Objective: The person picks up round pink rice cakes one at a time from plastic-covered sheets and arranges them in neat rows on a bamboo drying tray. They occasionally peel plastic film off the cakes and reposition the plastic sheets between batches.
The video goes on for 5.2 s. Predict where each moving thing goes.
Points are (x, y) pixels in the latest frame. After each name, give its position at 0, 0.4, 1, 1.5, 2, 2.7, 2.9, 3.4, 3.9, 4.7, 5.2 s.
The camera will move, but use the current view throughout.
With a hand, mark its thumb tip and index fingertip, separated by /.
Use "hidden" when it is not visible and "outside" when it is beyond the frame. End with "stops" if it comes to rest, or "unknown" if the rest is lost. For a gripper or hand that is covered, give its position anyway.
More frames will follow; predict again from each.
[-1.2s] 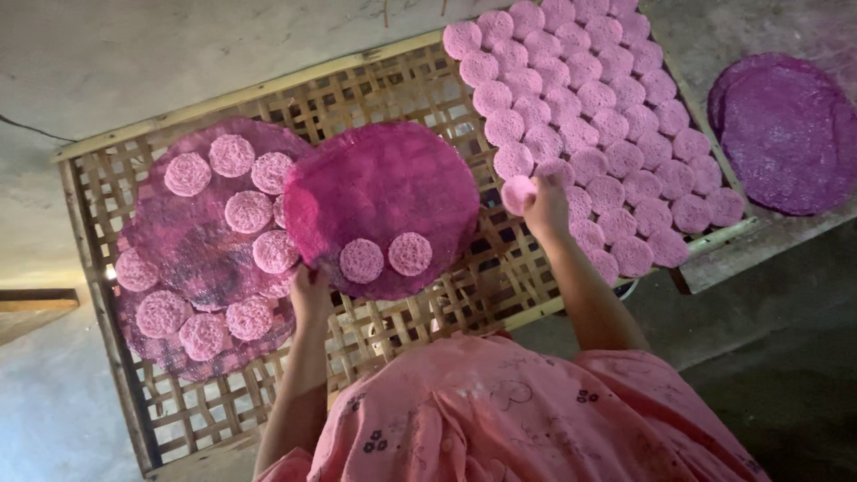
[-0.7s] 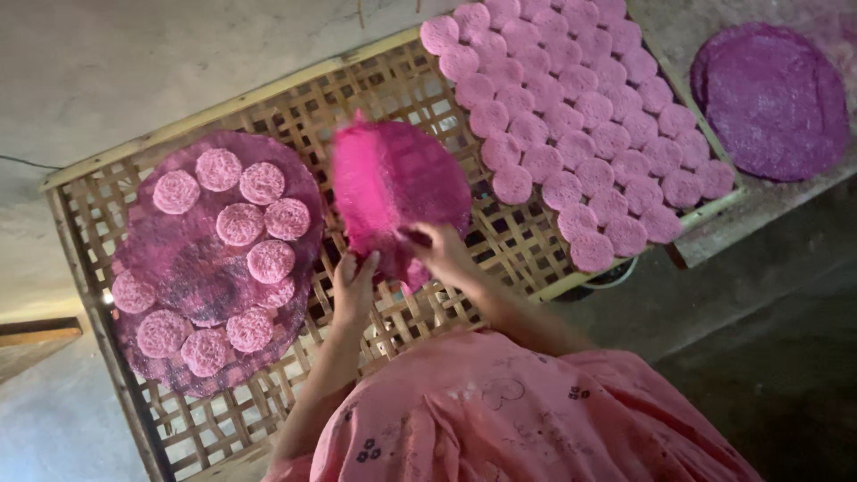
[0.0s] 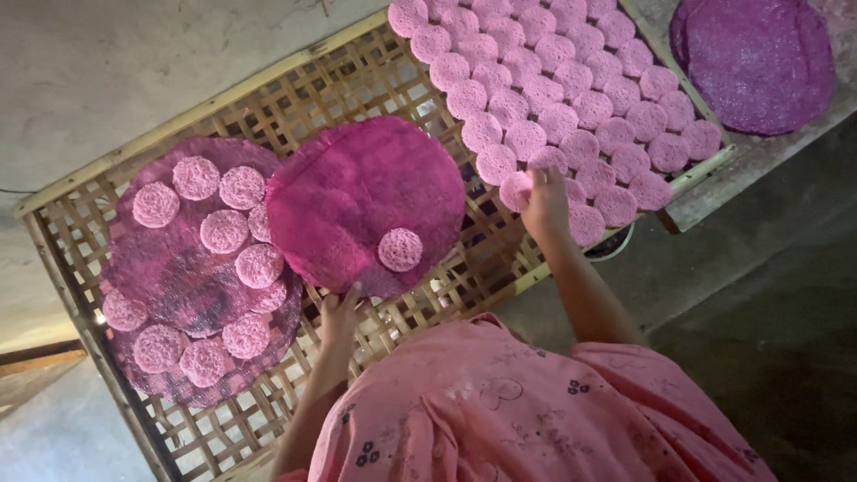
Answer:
magenta plastic mesh sheet: (366, 205) (368, 201) (357, 221) (365, 212) (675, 51) (721, 72) stops
round pink rice cake: (400, 249) (426, 241) (533, 218) stops
round pink rice cake: (258, 265) (258, 265) (258, 265) (258, 265) (258, 265) (258, 265) (257, 259) (394, 229) (540, 255) (546, 246) (546, 246)
round pink rice cake: (195, 178) (195, 178) (195, 178) (195, 178) (195, 178) (195, 178) (195, 178) (195, 178) (195, 178) (195, 178) (199, 159)
left hand: (357, 284)/(355, 283) (392, 266)/(406, 250) (332, 295)/(341, 286) (392, 273)/(392, 258) (492, 238)/(480, 211) (304, 269)/(274, 263) (247, 262)/(218, 271) (396, 249)/(381, 234) (430, 301)/(429, 281) (198, 182)/(164, 168) (210, 131)/(205, 142)
right hand: (524, 192)/(532, 167) (420, 253)/(418, 241) (540, 217)/(548, 209) (443, 269)/(456, 213) (750, 87)/(743, 80) (707, 74)/(719, 74) (567, 154)/(571, 145) (431, 230)/(410, 232) (551, 252)/(553, 242) (449, 213)/(445, 196) (318, 169)/(312, 162)

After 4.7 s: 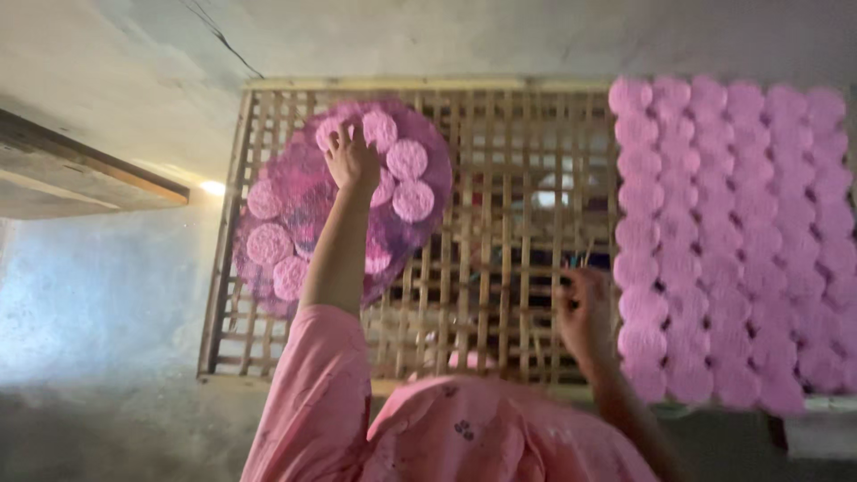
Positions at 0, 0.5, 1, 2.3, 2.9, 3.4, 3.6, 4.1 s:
round pink rice cake: (379, 130) (387, 122) (568, 108) (596, 94) stops
round pink rice cake: (407, 159) (407, 159) (407, 159) (592, 131) (601, 127) stops
round pink rice cake: (380, 187) (380, 187) (380, 187) (380, 187) (493, 184) (597, 161) stops
round pink rice cake: (412, 201) (412, 201) (412, 201) (412, 201) (412, 201) (412, 201) (418, 205) (574, 202)
left hand: (375, 139)/(359, 114) (411, 106)/(400, 112) (403, 157)/(392, 140) (355, 185)/(342, 164) (492, 204)/(487, 186) (398, 203)/(382, 189) (410, 200)/(404, 203) (362, 125)/(340, 122)
right hand: (563, 288)/(570, 271) (473, 183)/(469, 173) (581, 95)/(579, 80) (595, 130)/(602, 113) (515, 172)/(494, 183) (607, 160)/(615, 143) (608, 163)/(623, 137) (575, 205)/(580, 196)

